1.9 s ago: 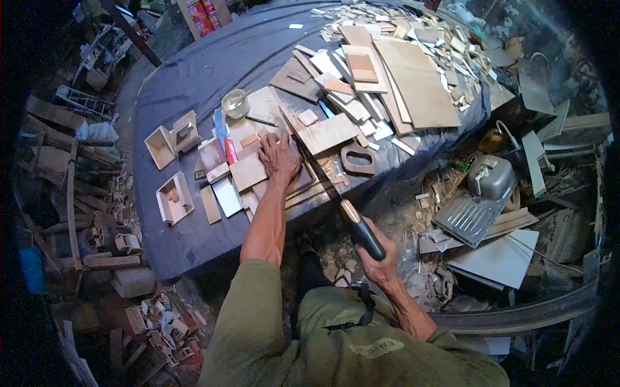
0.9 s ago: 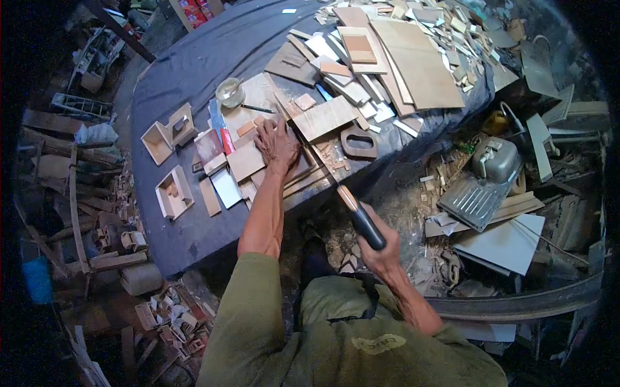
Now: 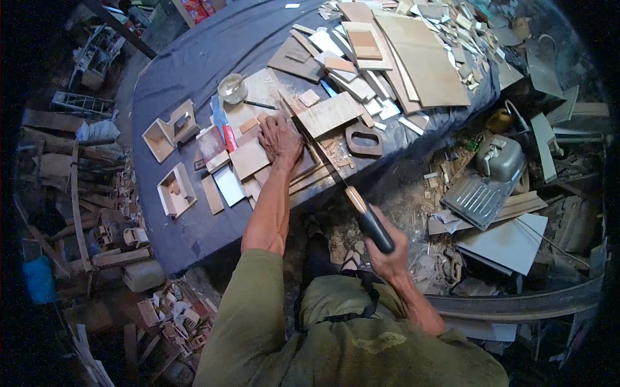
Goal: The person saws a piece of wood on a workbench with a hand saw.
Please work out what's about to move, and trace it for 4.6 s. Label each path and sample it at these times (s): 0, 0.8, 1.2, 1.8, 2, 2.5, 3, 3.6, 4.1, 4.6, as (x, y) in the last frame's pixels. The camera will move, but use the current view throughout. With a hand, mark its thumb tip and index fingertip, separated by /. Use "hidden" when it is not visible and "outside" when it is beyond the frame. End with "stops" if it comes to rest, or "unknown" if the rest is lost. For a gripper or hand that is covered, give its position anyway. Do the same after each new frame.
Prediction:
hand saw with black and orange handle: (340, 177) (354, 200) (351, 195) (352, 197) (338, 178) (344, 183) (348, 192) (351, 199) (342, 183) (336, 177)
right hand: (369, 239)/(372, 206) (382, 260)/(387, 231) (380, 259)/(384, 230) (382, 260)/(388, 229) (365, 238)/(367, 207) (372, 247)/(376, 216) (376, 252)/(382, 223) (379, 261)/(385, 232) (368, 239)/(370, 208) (365, 236)/(370, 204)

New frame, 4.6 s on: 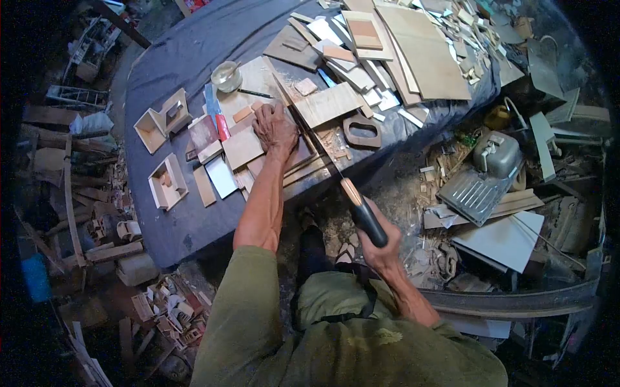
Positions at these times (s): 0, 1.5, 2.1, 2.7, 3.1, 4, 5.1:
hand saw with black and orange handle: (334, 168) (349, 191) (331, 166) (325, 160) (329, 167) (347, 191) (326, 160)
right hand: (364, 231)/(369, 198) (374, 251)/(381, 223) (359, 228)/(365, 196) (358, 222)/(360, 187) (352, 227)/(359, 195) (371, 253)/(377, 224) (349, 220)/(356, 186)

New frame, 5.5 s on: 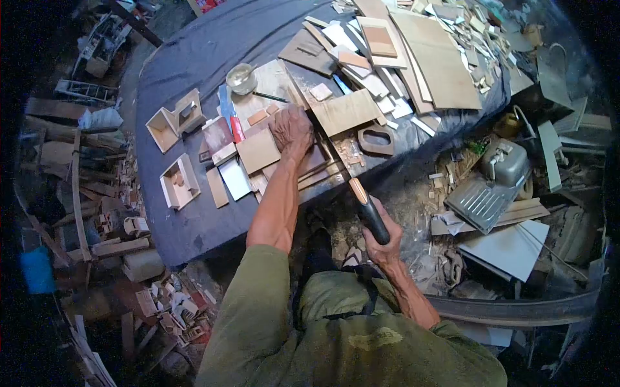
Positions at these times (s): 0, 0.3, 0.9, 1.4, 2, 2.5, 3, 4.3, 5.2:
hand saw with black and orange handle: (344, 169) (348, 172) (342, 165) (369, 209) (343, 168) (364, 197) (337, 159) (368, 213) (344, 166)
right hand: (365, 228)/(373, 196) (369, 234)/(375, 201) (366, 230)/(371, 196) (391, 268)/(399, 239) (364, 222)/(370, 193) (386, 257)/(392, 228) (361, 218)/(367, 182) (396, 273)/(403, 246) (362, 219)/(371, 190)

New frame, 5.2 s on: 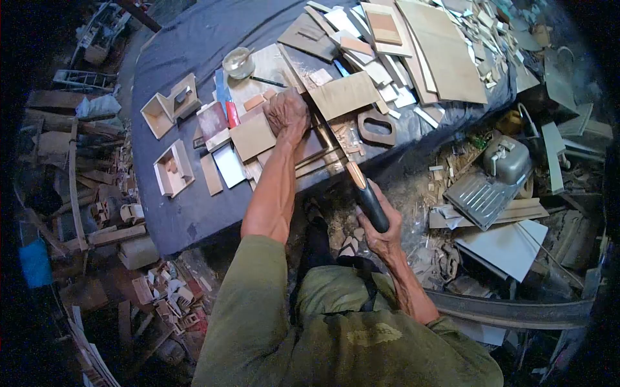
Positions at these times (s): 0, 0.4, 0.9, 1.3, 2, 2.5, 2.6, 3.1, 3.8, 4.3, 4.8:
hand saw with black and orange handle: (342, 155) (356, 175) (359, 186) (374, 200) (377, 207) (358, 169) (357, 171) (349, 153) (367, 186) (348, 160) (344, 148)
right hand: (359, 211)/(370, 182) (375, 238)/(385, 205) (377, 247)/(384, 218) (397, 266)/(405, 233) (403, 271)/(411, 242) (376, 230)/(385, 199) (376, 233)/(384, 203) (376, 216)/(382, 179) (390, 256)/(400, 222) (370, 222)/(377, 189) (370, 212)/(375, 177)

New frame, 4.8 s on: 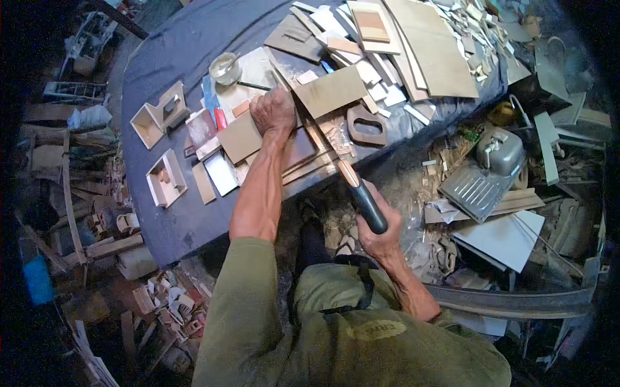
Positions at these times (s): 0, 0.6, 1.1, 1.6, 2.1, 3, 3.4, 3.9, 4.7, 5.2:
hand saw with black and orange handle: (334, 153) (364, 207) (335, 164) (337, 163) (363, 203) (354, 180) (343, 162) (351, 185) (366, 207) (364, 207)
left hand: (284, 88)/(281, 95) (285, 91)/(282, 97) (284, 90)/(281, 96) (286, 106)/(278, 99) (286, 112)/(279, 104) (288, 115)/(280, 105) (289, 108)/(279, 103) (288, 105)/(280, 102) stops
right hand: (363, 215)/(366, 180) (392, 272)/(400, 242) (357, 222)/(365, 190) (362, 224)/(368, 191) (390, 267)/(396, 238) (382, 244)/(389, 211) (367, 225)/(372, 192) (374, 248)/(381, 214) (394, 272)/(399, 243) (392, 269)/(401, 239)

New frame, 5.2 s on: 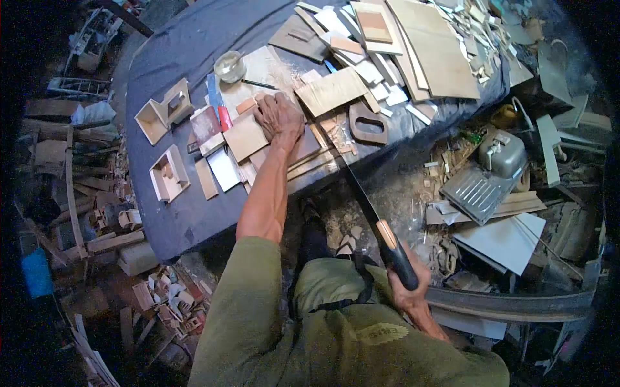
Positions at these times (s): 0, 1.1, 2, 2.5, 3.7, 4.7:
hand saw with black and orange handle: (364, 202) (355, 180) (369, 203) (372, 180) (386, 87) (369, 88)
light plywood offcut: (330, 92) (330, 92) (330, 92) (330, 92) (326, 85) (274, 124)
left hand: (287, 101)/(280, 98) (291, 103)/(284, 100) (288, 102)/(281, 100) (289, 99)/(282, 95) (319, 104)/(309, 66) (265, 151)/(248, 107)
right hand: (391, 266)/(400, 234) (381, 241)/(386, 210) (395, 266)/(402, 236) (400, 249)/(409, 220) (412, 156)/(423, 130) (399, 147)/(408, 123)

